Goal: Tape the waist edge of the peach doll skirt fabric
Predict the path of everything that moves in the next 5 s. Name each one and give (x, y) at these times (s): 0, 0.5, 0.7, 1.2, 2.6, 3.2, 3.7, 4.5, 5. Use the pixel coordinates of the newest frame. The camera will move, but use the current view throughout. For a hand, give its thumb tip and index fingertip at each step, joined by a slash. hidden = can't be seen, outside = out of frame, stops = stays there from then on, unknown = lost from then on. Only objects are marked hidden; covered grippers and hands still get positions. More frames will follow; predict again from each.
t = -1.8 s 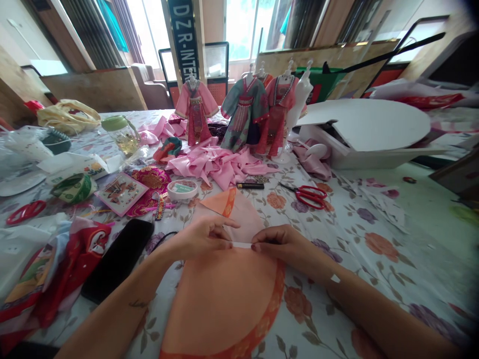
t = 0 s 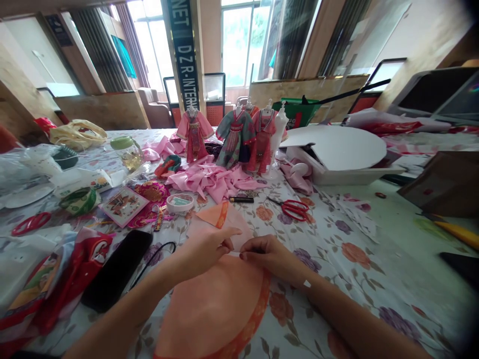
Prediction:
left hand: (227, 248)/(243, 233) (227, 246)/(245, 241) (223, 243)/(243, 232) (227, 246)/(243, 231) (227, 248)/(246, 231) (221, 241)/(242, 225) (233, 258)/(245, 234) (216, 254)/(228, 229) (238, 261)/(251, 230)

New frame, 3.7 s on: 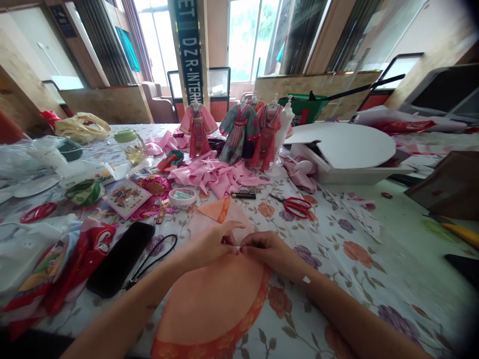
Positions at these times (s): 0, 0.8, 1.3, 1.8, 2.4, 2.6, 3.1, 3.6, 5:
peach skirt fabric with orange trim: (216, 301) (217, 303) (219, 303) (229, 301) (243, 290) (241, 290) (238, 287) (238, 286) (231, 285)
roll of white double-sided tape: (183, 197) (183, 197) (183, 197) (183, 197) (183, 197) (183, 197) (183, 197) (183, 197) (238, 228)
narrow white tape strip: (237, 248) (231, 248) (237, 248) (242, 248) (251, 242) (250, 244) (251, 242) (254, 243) hidden
left hand: (234, 252)/(247, 229) (218, 247)/(230, 223) (239, 254)/(253, 225) (215, 252)/(227, 232) (220, 249)/(226, 231) (222, 244)/(226, 230) (218, 238)/(231, 235) (220, 241)/(230, 232) (220, 229)/(229, 230)
right hand: (243, 250)/(240, 255) (243, 249)/(245, 257) (248, 252)/(246, 259) (254, 250)/(257, 256) (262, 244)/(262, 245) (260, 247)/(260, 247) (271, 244)/(270, 246) (267, 235)/(268, 237) (256, 241)/(253, 213)

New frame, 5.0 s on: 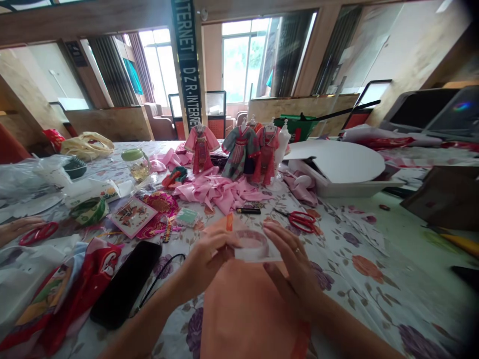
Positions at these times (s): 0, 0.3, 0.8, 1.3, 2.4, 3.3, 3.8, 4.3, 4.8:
roll of white double-sided tape: (250, 245) (249, 251) (248, 247) (251, 242) (253, 242) (252, 248) (255, 250) (252, 241) (250, 234)
red-handled scissors: (298, 219) (298, 219) (298, 219) (298, 219) (298, 219) (298, 219) (298, 219) (294, 215) (300, 207)
left hand: (232, 248)/(241, 249) (236, 254)/(239, 250) (235, 256)/(233, 260) (231, 251)/(232, 257) (222, 261)/(227, 258) (234, 259)/(231, 263) (235, 257)/(232, 261) (225, 248)/(224, 252) (218, 241)/(218, 243)
right hand: (268, 259)/(264, 230) (262, 263)/(257, 264) (255, 261)/(252, 263) (251, 254)/(249, 257) (254, 257)/(247, 259) (254, 260)/(255, 268) (256, 257)/(251, 263) (299, 217)/(295, 219) (301, 210)/(299, 211)

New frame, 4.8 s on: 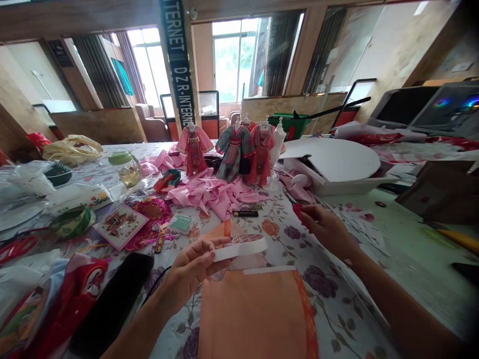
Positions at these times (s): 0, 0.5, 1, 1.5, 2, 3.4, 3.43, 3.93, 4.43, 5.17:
peach skirt fabric with orange trim: (256, 314) (256, 314) (256, 314) (256, 314) (256, 314) (256, 314) (256, 314) (256, 314) (253, 332) (247, 336)
roll of white double-sided tape: (248, 244) (240, 235) (247, 241) (247, 242) (246, 243) (175, 211) (172, 213) (165, 220) stops
red-handled scissors: (299, 209) (263, 296) (262, 287) (260, 284) (259, 285) (263, 269) (262, 269) (268, 268) (275, 268) (266, 278)
short white tape piece: hidden hidden hidden hidden hidden (193, 225) (192, 223) (219, 234) (221, 243) (224, 257)
left hand: (213, 253)/(213, 256) (207, 246)/(209, 247) (212, 252)/(211, 253) (213, 253)/(215, 255) (213, 253)/(216, 256) (186, 228)/(188, 231) (183, 226)/(184, 229) (209, 241)/(212, 242) (236, 273)/(237, 257) (226, 264)/(224, 264)
right hand: (299, 212)/(298, 212) (260, 309)/(261, 310) (257, 291)/(258, 299) (262, 285)/(258, 298) (257, 283)/(259, 298) (253, 263)/(265, 286) (252, 262)/(265, 286) (248, 268)/(259, 282) (253, 264)/(259, 276) (245, 277)/(247, 282)

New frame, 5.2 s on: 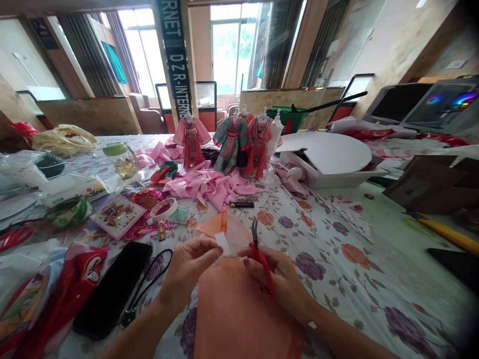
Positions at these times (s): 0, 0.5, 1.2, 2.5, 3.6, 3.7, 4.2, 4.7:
peach skirt fabric with orange trim: (243, 311) (234, 316) stops
red-handled scissors: (261, 260) (257, 270) (251, 285) (249, 283) (249, 285) stops
left hand: (224, 250)/(222, 250) (221, 250)/(219, 247) (224, 253)/(224, 252) (224, 253)/(224, 251) (221, 249)/(221, 253) (221, 249)/(221, 253) (210, 238)/(220, 249) (216, 243)/(216, 245)

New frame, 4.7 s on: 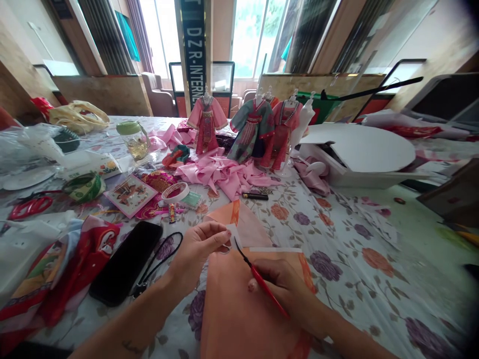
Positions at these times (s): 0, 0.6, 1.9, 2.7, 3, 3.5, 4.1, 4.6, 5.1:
red-handled scissors: (258, 276) (259, 277) (266, 280) (264, 276) (263, 276) (263, 275) (262, 276) (273, 259) (263, 278)
short white tape piece: (234, 236) (234, 238) (235, 247) (239, 249) (239, 249) (238, 249) (237, 250) (237, 249) (231, 239)
left hand: (231, 232)/(230, 234) (232, 233)/(232, 236) (235, 239)/(233, 240) (240, 244)/(238, 245) (239, 243)/(238, 244) (239, 245)/(236, 246) (237, 244)/(237, 246) (235, 242)/(234, 243) (234, 238)/(226, 205)
right hand: (243, 281)/(266, 289) (244, 282)/(267, 291) (253, 288)/(272, 296) (250, 279)/(263, 290) (250, 280)/(267, 291) (249, 280)/(265, 291) (246, 282)/(268, 292) (254, 259)/(276, 275) (249, 284)/(276, 289)

